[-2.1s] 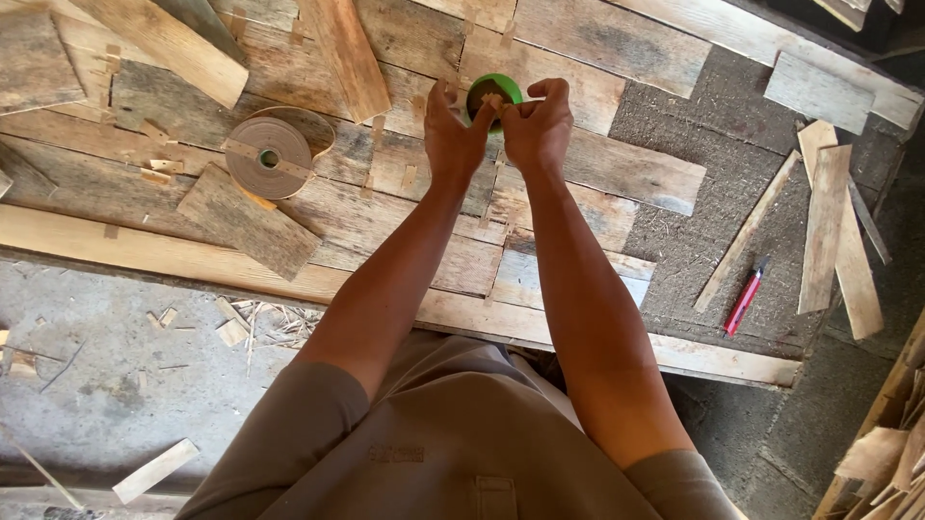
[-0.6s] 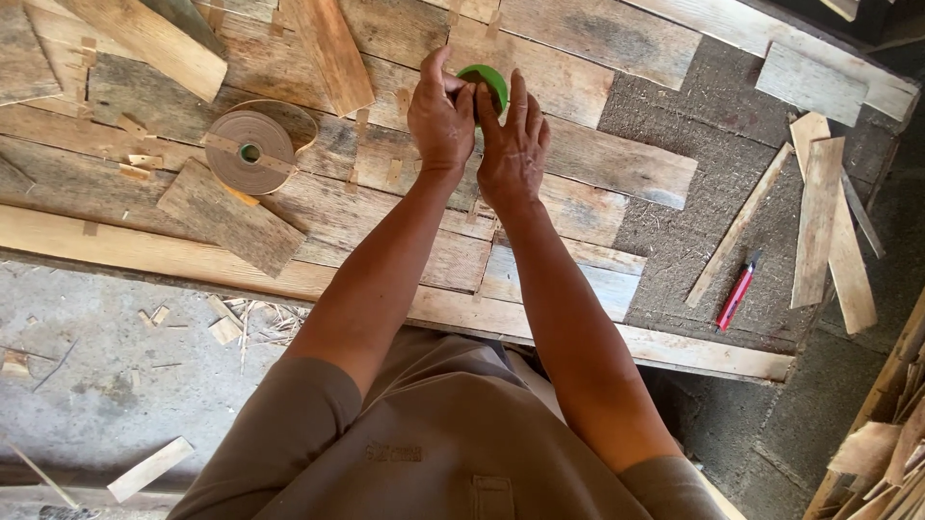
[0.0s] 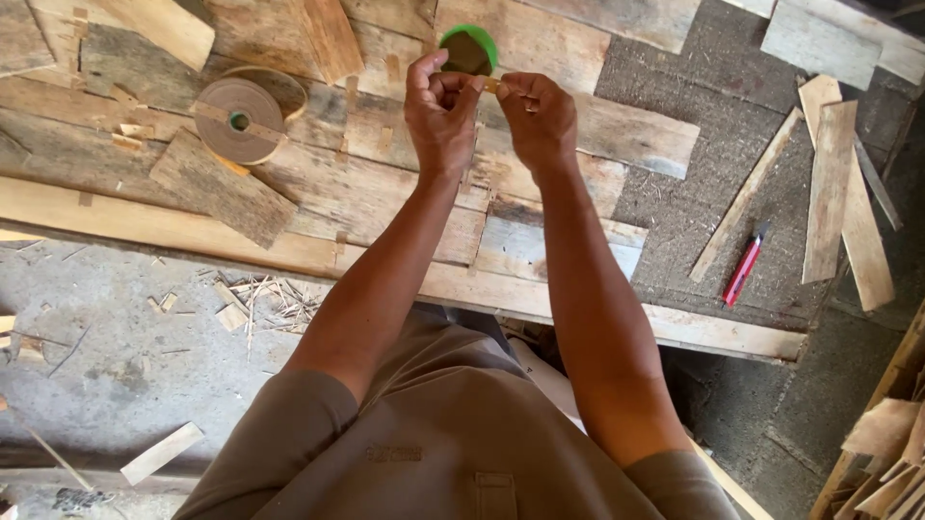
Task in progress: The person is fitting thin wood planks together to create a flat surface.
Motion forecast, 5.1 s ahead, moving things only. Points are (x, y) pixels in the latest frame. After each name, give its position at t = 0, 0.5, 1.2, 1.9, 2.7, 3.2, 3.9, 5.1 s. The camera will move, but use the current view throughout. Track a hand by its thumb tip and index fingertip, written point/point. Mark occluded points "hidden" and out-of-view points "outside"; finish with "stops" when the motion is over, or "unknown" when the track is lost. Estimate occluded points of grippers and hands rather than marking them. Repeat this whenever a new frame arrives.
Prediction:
small piece of brown tape: (491, 87) (624, 206) (596, 228) (588, 221) (579, 225) (576, 226) (580, 223) (567, 220)
left hand: (477, 77)/(448, 52) (554, 241)/(553, 235) (552, 272)/(558, 253) (555, 261)/(560, 249) (552, 259)/(558, 248) (552, 260)/(557, 250) (567, 266)/(576, 222) (555, 259)/(553, 218)
right hand: (506, 86)/(512, 79) (634, 209)/(633, 211) (579, 224)/(584, 226) (576, 217)/(580, 227) (602, 264)/(593, 223) (573, 261)/(590, 219) (572, 265)/(578, 227) (570, 262)/(586, 220)

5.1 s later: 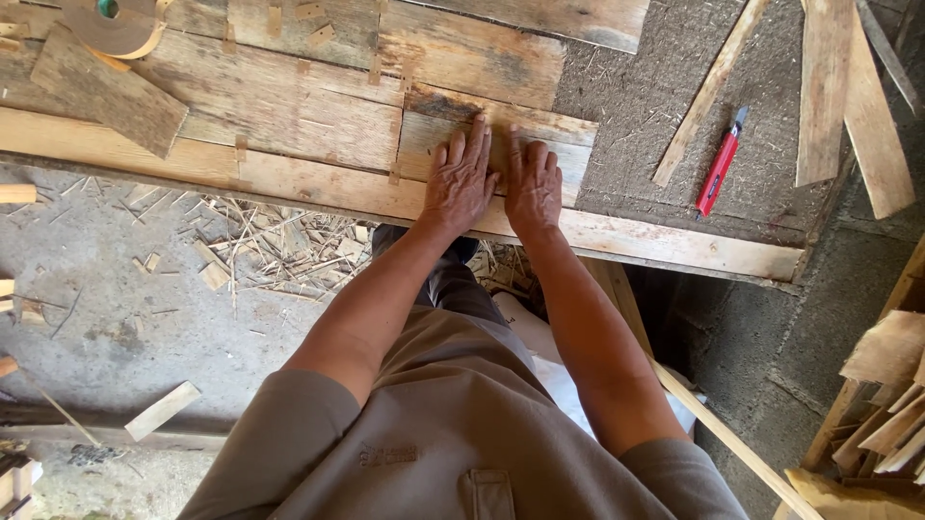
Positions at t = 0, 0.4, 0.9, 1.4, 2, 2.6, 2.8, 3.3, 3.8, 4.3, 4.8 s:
short weathered wood plank: (822, 78) (822, 78) (822, 78) (822, 78) (822, 78) (822, 78) (822, 78) outside outside outside (885, 121)
long light-orange wood plank: (866, 94) (866, 94) (866, 94) (866, 94) (866, 94) (866, 94) (866, 94) outside outside outside outside
thin grey tapered wood strip: (883, 51) (883, 51) (883, 51) (883, 51) (883, 51) (883, 51) (883, 51) outside outside outside outside
left hand: (493, 176)/(482, 125) (496, 177)/(468, 127) (317, 283)/(318, 301) (305, 266)/(334, 278) (311, 244)/(305, 264) (412, 239)/(393, 242) (418, 251)/(404, 247) (451, 253)/(429, 239) (544, 213)/(518, 196) (694, 96)/(679, 90) (713, 18)/(711, 29)
right hand: (516, 179)/(522, 123) (516, 180)/(525, 128) (497, 278)/(493, 277) (488, 309)/(481, 316) (613, 217)/(628, 208) (732, 105)/(795, 72) (719, 105)/(801, 60) (726, 111)/(774, 63) (752, 131)/(752, 116) (726, 184)/(725, 174) (720, 189)/(723, 188)

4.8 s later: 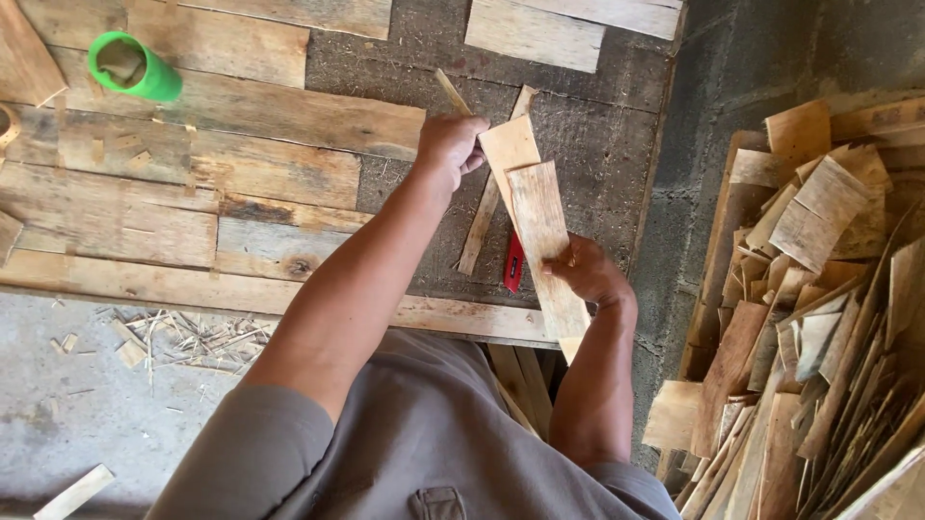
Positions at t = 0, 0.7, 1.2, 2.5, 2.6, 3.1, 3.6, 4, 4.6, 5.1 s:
short weathered wood plank: (546, 248) (577, 226) (537, 150) (482, 141) (489, 144) (468, 150) (368, 149) (382, 166) (450, 177) (449, 179)
long light-orange wood plank: (541, 240) (573, 221) (538, 150) (467, 139) (475, 141) (475, 141) (475, 141) (455, 149) (506, 197) (490, 190)
thin grey tapered wood strip: (462, 108) (550, 80) hidden (525, 123) stops
left hand: (484, 122)/(487, 131) (488, 154)/(491, 158) (503, 216)/(504, 227) (452, 192)/(452, 192) (461, 194)/(459, 195) (456, 202)/(456, 206) (375, 204)/(377, 205) (388, 218)/(388, 215) (445, 203)/(450, 198) (470, 191)/(474, 201)
right hand: (540, 268)/(550, 264) (558, 246)/(575, 238) (551, 154)/(543, 150) (488, 234)/(499, 212) (473, 240)/(497, 210) (478, 238)/(484, 217) (414, 235)/(469, 190) (427, 233)/(483, 203) (484, 273)/(526, 250) (502, 259)/(497, 252)

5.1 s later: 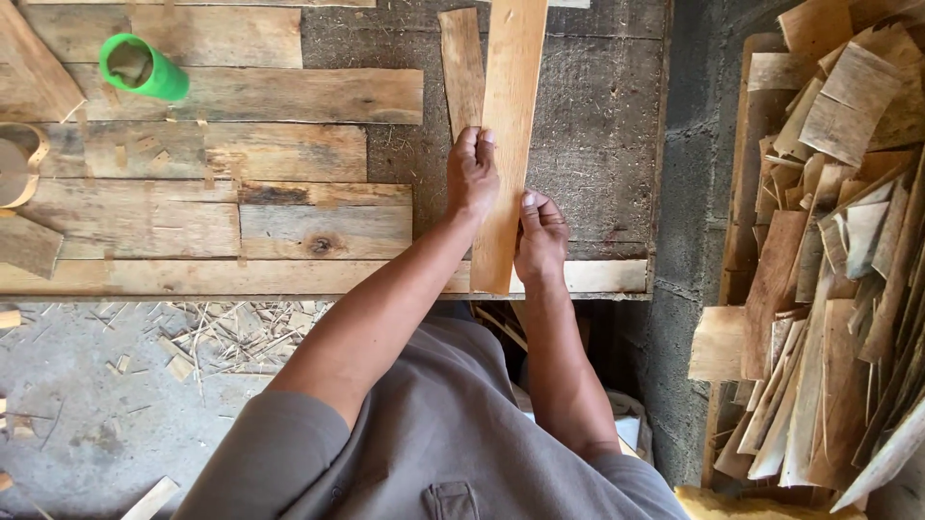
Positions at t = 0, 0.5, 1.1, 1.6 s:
long light-orange wood plank: (510, 108) (510, 118) (521, 116) (535, 128)
left hand: (488, 130)/(493, 142) (491, 137)/(498, 153) (497, 143)/(506, 153) (482, 174)/(482, 177)
right hand: (528, 197)/(521, 191) (539, 188)/(524, 188) (531, 181)/(518, 177) (627, 81)/(603, 84)

